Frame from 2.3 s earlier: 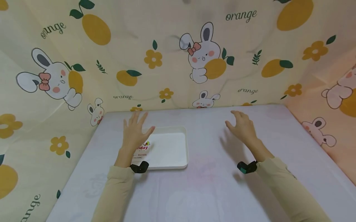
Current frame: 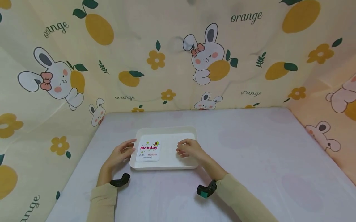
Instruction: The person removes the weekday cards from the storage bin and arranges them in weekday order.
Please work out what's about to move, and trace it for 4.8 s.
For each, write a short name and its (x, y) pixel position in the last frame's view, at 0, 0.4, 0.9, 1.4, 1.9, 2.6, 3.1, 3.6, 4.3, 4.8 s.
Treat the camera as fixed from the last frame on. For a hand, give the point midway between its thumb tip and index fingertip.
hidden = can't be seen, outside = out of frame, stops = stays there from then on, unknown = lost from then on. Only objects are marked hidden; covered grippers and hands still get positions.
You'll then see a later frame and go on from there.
Monday card: (149, 150) (149, 150) (149, 150) (153, 148) (151, 146) (154, 143) (155, 144) (158, 142) (169, 130) (182, 120)
right hand: (181, 146) (174, 149) (168, 149) (167, 149) (163, 149) (164, 150) (165, 149) (167, 148) (178, 138) (191, 129)

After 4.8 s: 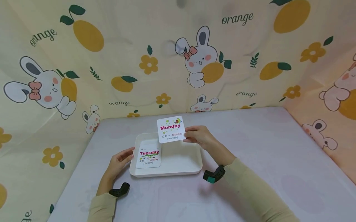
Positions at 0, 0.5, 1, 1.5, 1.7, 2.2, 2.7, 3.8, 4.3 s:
Monday card: (171, 129) (183, 125) (195, 121) (202, 119) (204, 119) (207, 123) (208, 125) stops
right hand: (187, 133) (198, 129) (209, 125) (216, 123) (218, 124) (222, 126) (222, 128) (223, 129) (218, 129)

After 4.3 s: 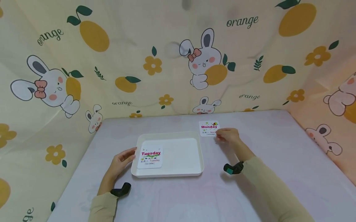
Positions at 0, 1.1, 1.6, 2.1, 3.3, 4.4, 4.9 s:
right hand: (221, 131) (191, 146) (179, 152) (171, 155) (166, 156) stops

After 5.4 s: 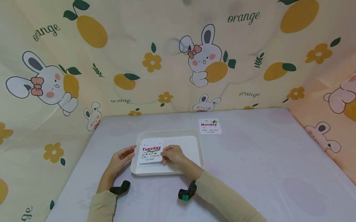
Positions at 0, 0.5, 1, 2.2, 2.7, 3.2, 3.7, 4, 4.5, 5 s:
Tuesday card: (151, 151) (154, 149) (158, 148) (179, 142) (191, 136) (200, 131) (208, 127) (214, 125) (221, 123) (229, 123)
right hand: (164, 153) (168, 151) (173, 150) (196, 145) (207, 138) (215, 133) (224, 130) (229, 128) (236, 126) (242, 127)

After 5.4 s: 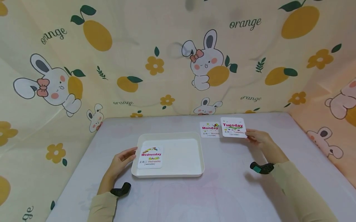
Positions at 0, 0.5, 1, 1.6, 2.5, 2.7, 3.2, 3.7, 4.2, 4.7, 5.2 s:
right hand: (248, 131) (251, 130) (254, 130) (253, 131) (253, 132) (254, 132) (255, 133) (244, 134) (228, 139) (218, 144) (206, 150)

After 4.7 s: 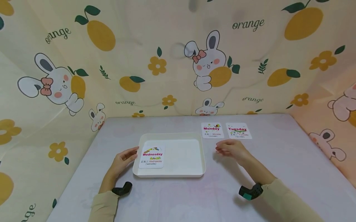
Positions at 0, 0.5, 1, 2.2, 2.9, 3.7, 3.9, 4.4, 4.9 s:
right hand: (220, 144) (207, 151) (196, 155) (176, 158) (168, 158) (165, 157) stops

